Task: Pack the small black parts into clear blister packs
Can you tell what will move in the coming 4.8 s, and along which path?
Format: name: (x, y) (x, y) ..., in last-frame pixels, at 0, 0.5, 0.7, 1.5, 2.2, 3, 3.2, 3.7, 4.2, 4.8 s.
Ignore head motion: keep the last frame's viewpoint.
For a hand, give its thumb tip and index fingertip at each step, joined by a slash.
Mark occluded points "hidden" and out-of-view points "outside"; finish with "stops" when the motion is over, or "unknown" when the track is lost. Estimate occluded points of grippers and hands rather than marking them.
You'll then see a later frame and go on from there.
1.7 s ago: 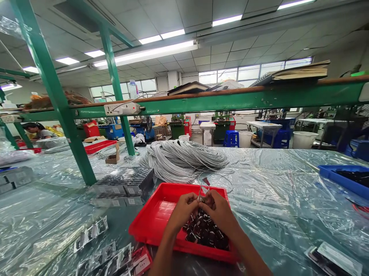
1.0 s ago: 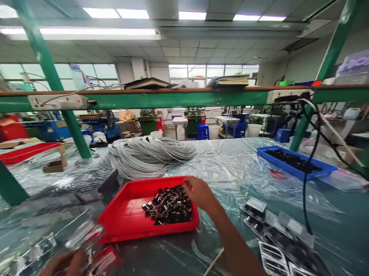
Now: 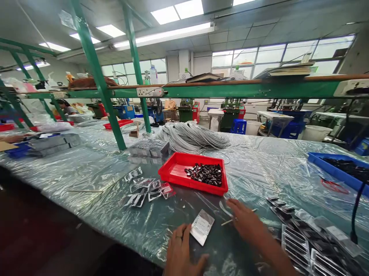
clear blister pack: (202, 227) (202, 226) (198, 230) (200, 227) (202, 219) (203, 225) (204, 224) (207, 227) (210, 224) (197, 166)
thin wooden stick: (232, 220) (216, 204) (211, 194) (218, 205) (220, 207) (220, 203) (219, 187) (237, 208) (220, 221) hidden
left hand: (201, 253)/(191, 226) (203, 240)/(197, 217) (203, 240)/(195, 216) (203, 237)/(199, 223) (201, 233)/(197, 216) (204, 237)/(199, 219) (204, 238)/(199, 219) (205, 241)/(201, 220) (205, 220)/(204, 215) (200, 154)/(199, 161)
right hand: (230, 217)/(221, 209) (211, 197)/(218, 212) (197, 194)/(204, 210) (203, 204)/(211, 222) (209, 207)/(218, 225) (207, 200)/(215, 216) (206, 187)/(213, 202) (219, 200)/(227, 217) (222, 217)/(220, 215) (202, 157)/(199, 161)

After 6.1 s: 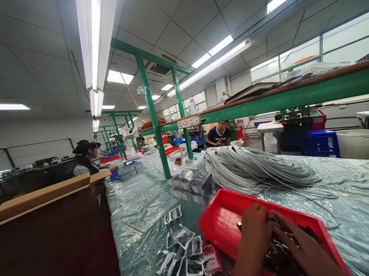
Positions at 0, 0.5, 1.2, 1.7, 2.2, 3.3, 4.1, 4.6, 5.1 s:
clear blister pack: (274, 228) (277, 226) (285, 220) (283, 223) (279, 225) (277, 207) (217, 238) (176, 260) hidden
left hand: (274, 220)/(274, 221) (269, 221)/(270, 223) (276, 214)/(278, 221) (279, 214)/(280, 221) (278, 216)/(277, 225) (274, 217)/(273, 223) unknown
right hand: (276, 227)/(273, 216) (292, 223)/(282, 216) (287, 214)/(286, 209) (287, 214)/(286, 206) (285, 220)/(285, 226) (282, 215)/(281, 214) (321, 253)/(308, 237) unknown

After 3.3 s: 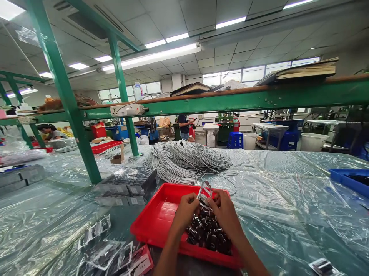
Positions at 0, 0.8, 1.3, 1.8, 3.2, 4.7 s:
clear blister pack: (204, 192) (148, 242) outside hidden hidden hidden
clear blister pack: hidden hidden (312, 253) outside outside outside
thin wooden stick: hidden hidden outside outside outside (232, 270)
right hand: (207, 197)/(207, 197) (225, 217)/(220, 209) (317, 270)/(306, 262) outside outside outside

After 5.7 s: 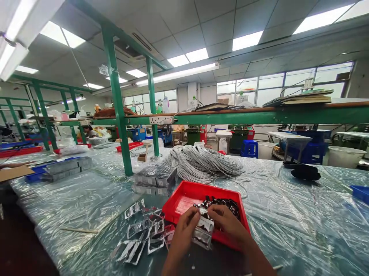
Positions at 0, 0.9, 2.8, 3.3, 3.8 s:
clear blister pack: (204, 229) (202, 208) (208, 206) (207, 212) (206, 209)
left hand: (201, 213)/(203, 215) (199, 197)/(199, 203) (203, 205)/(204, 206) (205, 209)/(207, 211) (204, 206)/(203, 210)
right hand: (206, 211)/(206, 220) (217, 198)/(216, 194) (210, 200)/(207, 209) (207, 205)/(211, 216) (208, 200)/(203, 207)

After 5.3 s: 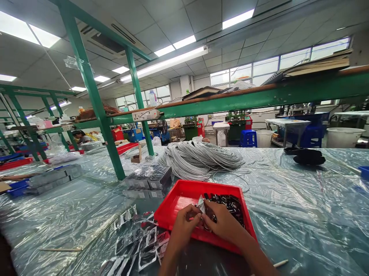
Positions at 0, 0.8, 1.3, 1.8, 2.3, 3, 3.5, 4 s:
clear blister pack: (202, 209) (202, 213) (200, 213) (200, 206) (200, 211) (199, 214) (201, 211) (195, 204)
left hand: (203, 213)/(201, 218) (204, 215)/(200, 219) (202, 217)/(198, 220) (198, 210)/(201, 210) (196, 210)/(199, 212) (196, 208)/(196, 215) (203, 212)/(200, 222) (196, 203)/(194, 212)
right hand: (204, 215)/(200, 210) (206, 217)/(201, 214) (204, 217)/(199, 217) (205, 204)/(204, 207) (204, 210)/(200, 208) (204, 208)/(201, 217) (202, 220)/(204, 218) (215, 201)/(215, 198)

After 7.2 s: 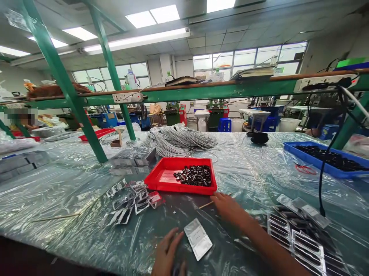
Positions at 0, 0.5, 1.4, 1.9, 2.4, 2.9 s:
clear blister pack: (198, 238) (212, 236) (207, 229) (207, 234) stops
thin wooden stick: (208, 204) (227, 189) (218, 215) (213, 193) (216, 195) (210, 200)
left hand: (178, 257)/(181, 234) (211, 256)/(203, 223) (206, 239)/(203, 231) (211, 236)/(205, 225) stops
right hand: (218, 205)/(208, 201) (218, 193)/(227, 207) (204, 221)/(215, 238) (202, 203)/(212, 215) (204, 202)/(213, 215) (202, 206)/(212, 221)

